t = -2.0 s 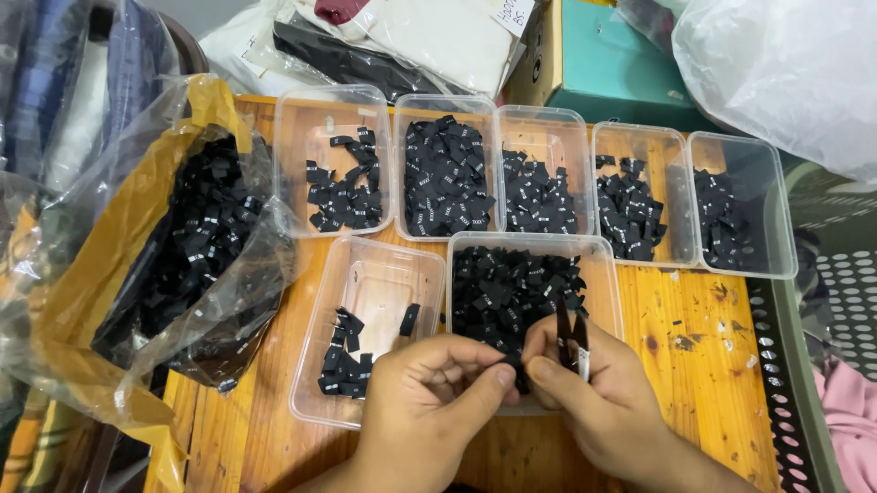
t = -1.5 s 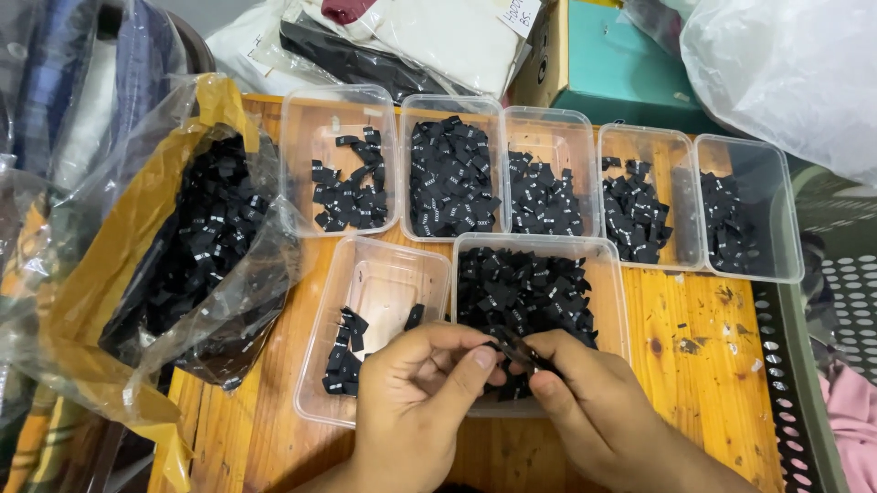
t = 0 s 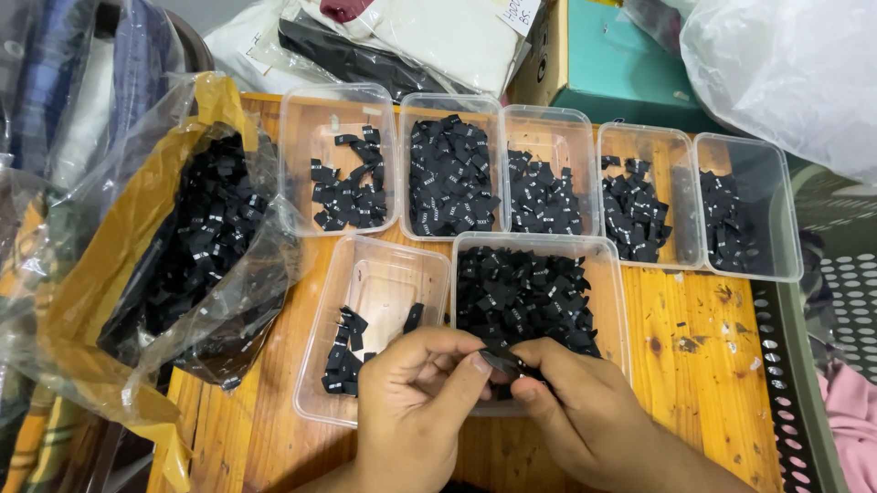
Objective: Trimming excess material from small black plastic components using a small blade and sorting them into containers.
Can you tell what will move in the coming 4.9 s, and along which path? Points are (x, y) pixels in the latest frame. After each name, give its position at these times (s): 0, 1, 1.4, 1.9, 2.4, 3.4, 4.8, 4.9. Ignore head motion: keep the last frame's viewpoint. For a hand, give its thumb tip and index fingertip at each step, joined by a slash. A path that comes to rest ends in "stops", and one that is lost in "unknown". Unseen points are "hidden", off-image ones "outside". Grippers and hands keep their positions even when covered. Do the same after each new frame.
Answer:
small thread snips: (513, 364) (517, 369) (517, 368) (516, 366) (516, 363) (558, 339) (557, 333) (553, 327)
small black label: (486, 357) (491, 359) (491, 358) (489, 355) (490, 352) (507, 356) (504, 352) (501, 349)
left hand: (483, 357)/(486, 353) (488, 365)/(488, 357) (488, 364)/(489, 356) (489, 363)/(487, 356) (487, 361)/(486, 354) (506, 371)/(499, 313) (492, 359)/(492, 329) (495, 359)/(495, 329)
right hand: (521, 388)/(499, 367) (526, 393)/(506, 369) (525, 390)/(507, 371) (525, 389)/(508, 370) (525, 386)/(507, 370) (520, 359)/(519, 354) (517, 356)/(516, 348) (510, 354)/(517, 355)

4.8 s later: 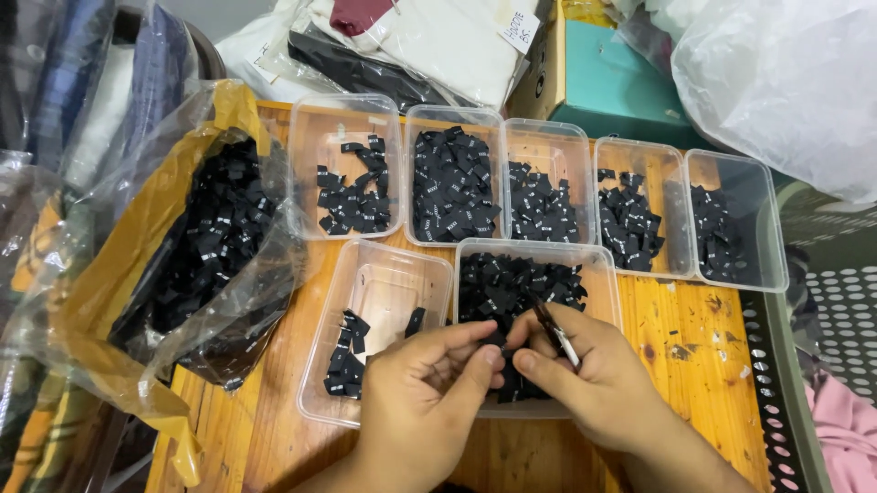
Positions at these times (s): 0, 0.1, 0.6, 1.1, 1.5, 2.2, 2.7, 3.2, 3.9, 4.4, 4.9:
small thread snips: (556, 334) (553, 329) (564, 213) (541, 205) (535, 319) (573, 307) (598, 304) (610, 325) (600, 336) (612, 327) (620, 317)
small black label: (506, 352) (503, 349) (510, 236) hidden hidden hidden hidden hidden hidden hidden hidden
small black label: hidden hidden hidden hidden hidden (546, 309) (559, 322) (516, 310) (543, 342) (554, 356) (554, 349)
left hand: (495, 357)/(495, 328) (498, 357)/(499, 329) (446, 327)/(445, 299) (444, 345)/(449, 314) (452, 344)/(453, 322) (481, 346)/(487, 322) (559, 329)/(565, 318) (515, 321)/(517, 304) (543, 348)/(535, 292) (547, 362)/(547, 311) (550, 366)/(553, 329)
right hand: (518, 356)/(517, 348) (512, 354)/(517, 356) (525, 238)/(533, 249) (525, 212)/(523, 177) (555, 330)/(529, 305) (544, 321)/(539, 313) (558, 332)/(558, 330) (579, 333)/(564, 304) (553, 350)/(554, 349) (568, 345)/(570, 346) (575, 339)/(571, 342)

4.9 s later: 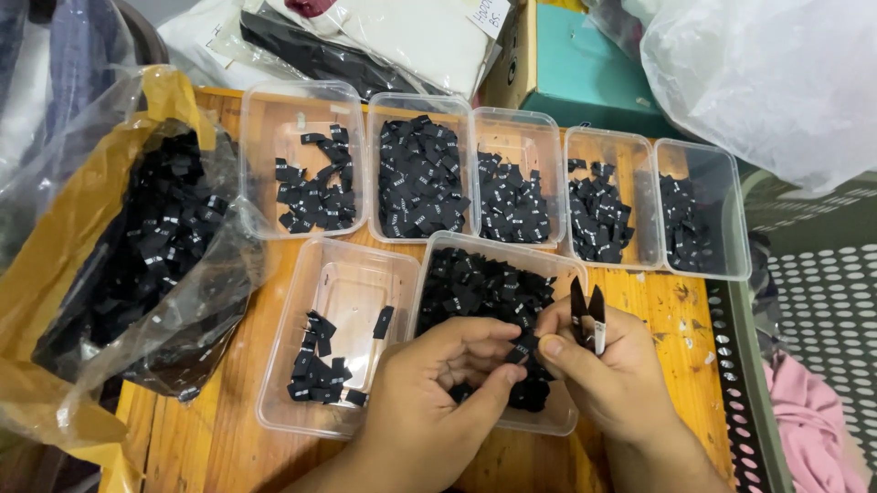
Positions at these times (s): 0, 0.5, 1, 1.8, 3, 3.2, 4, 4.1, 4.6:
small thread snips: (588, 316) (572, 320) (524, 336) (506, 340) (506, 344) stops
small black label: (521, 352) (515, 351) (482, 326) (481, 329) (482, 332) stops
left hand: (517, 370)/(519, 332) (512, 363)/(516, 359) (479, 338)/(484, 331) (477, 338)/(486, 335) (476, 340)/(484, 341) (475, 340)/(483, 338) (479, 344)/(487, 346) stops
right hand: (543, 340)/(539, 343) (531, 344)/(527, 343) (546, 347)/(510, 354) (524, 359)/(505, 353) (519, 365)/(502, 354) (522, 367)/(503, 356) stops

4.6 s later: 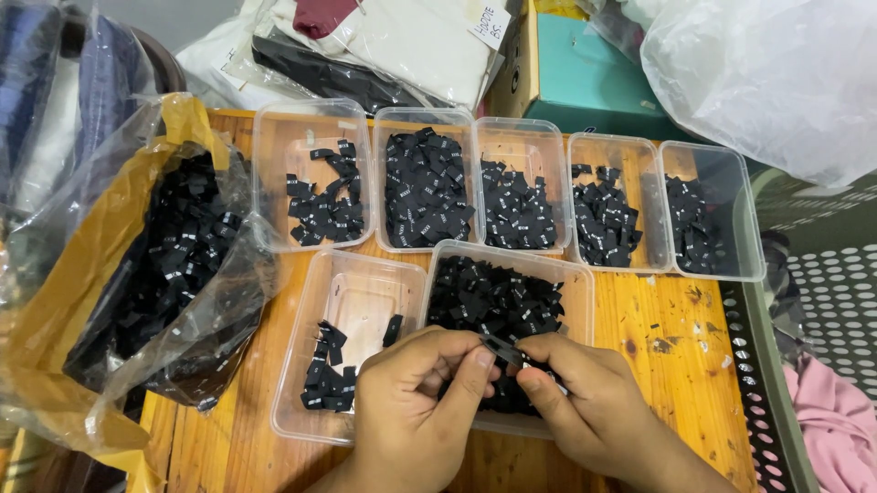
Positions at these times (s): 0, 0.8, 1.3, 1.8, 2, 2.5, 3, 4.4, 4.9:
small thread snips: (511, 355) (555, 327) (572, 348) (583, 349) (584, 350) (586, 350) (579, 355) (541, 361) (539, 361)
small black label: (486, 342) (493, 342) (525, 359) (533, 373) (535, 373) (530, 371) (532, 370) (507, 367) (502, 354)
left hand: (485, 353)/(491, 355) (496, 362)/(492, 309) (514, 383)/(518, 350) (502, 378)/(540, 364) (498, 377)/(536, 370) (516, 385)/(523, 371) (509, 380)/(520, 379) (504, 388)/(506, 303) (513, 388)/(483, 295)
right hand: (526, 376)/(513, 364) (562, 345)/(525, 339) (540, 355)/(541, 361) (545, 353)/(547, 363) (546, 355)/(548, 366) (544, 362)/(546, 369) (548, 366)/(535, 350) (514, 381)/(511, 365) (520, 363)/(513, 357)

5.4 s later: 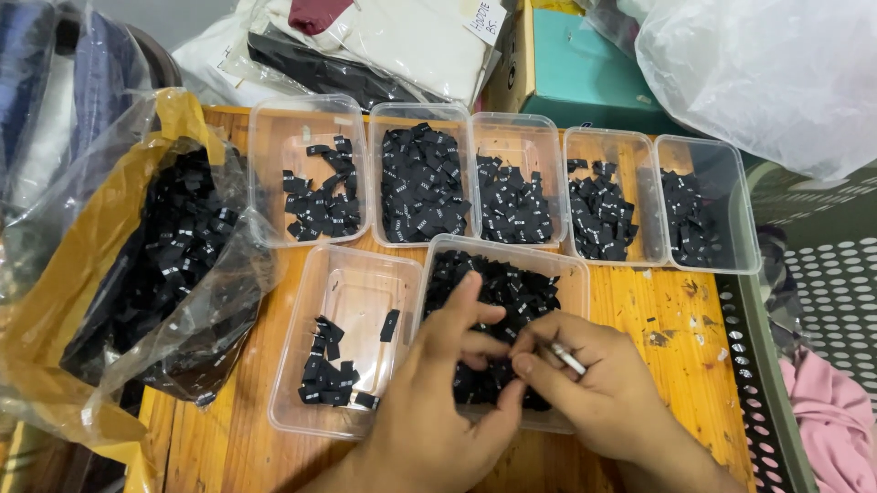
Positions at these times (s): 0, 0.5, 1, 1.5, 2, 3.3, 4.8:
small thread snips: (559, 353) (562, 339) (521, 344) (512, 360) stops
small black label: (510, 362) (509, 350) (483, 331) (477, 346) stops
left hand: (516, 384)/(469, 280) (499, 359)/(504, 339) (472, 342)/(479, 331) (474, 353)/(476, 345) (466, 354)/(471, 349) (473, 358)/(471, 352) (478, 357)/(481, 353)
right hand: (520, 362)/(519, 360) (527, 350)/(516, 341) (539, 364)/(520, 340) (523, 380)/(511, 352) (520, 383)/(506, 356) (518, 388)/(508, 360) (527, 384)/(512, 358)

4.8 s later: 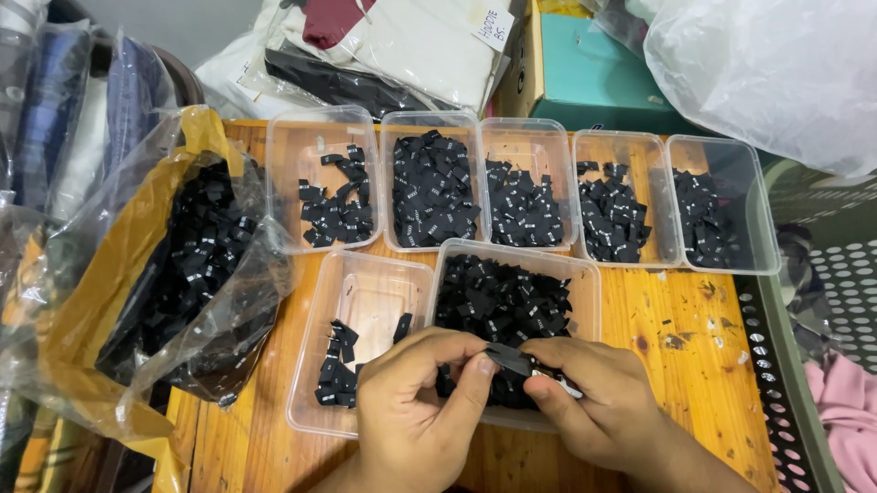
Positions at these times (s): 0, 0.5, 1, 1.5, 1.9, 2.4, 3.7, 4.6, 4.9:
small thread snips: (525, 366) (525, 366) (526, 365) (525, 367) (524, 366) (523, 365) (532, 340) (619, 294) (620, 314)
small black label: (489, 352) (490, 352) (489, 352) (489, 354) (488, 353) (487, 353) (487, 336) (430, 227) hidden
left hand: (485, 357)/(489, 353) (484, 358)/(486, 352) (485, 358)/(486, 356) (487, 361)/(488, 360) (488, 361)/(488, 357) (488, 357)/(487, 359) (483, 351)/(488, 328) (459, 290)/(442, 227) (456, 310)/(469, 283)
right hand: (535, 384)/(521, 359) (535, 384)/(522, 361) (533, 384)/(521, 361) (531, 387)/(518, 360) (530, 385)/(521, 360) (530, 384)/(522, 363) (549, 357)/(529, 340) (605, 312)/(585, 296) (587, 319)/(577, 303)

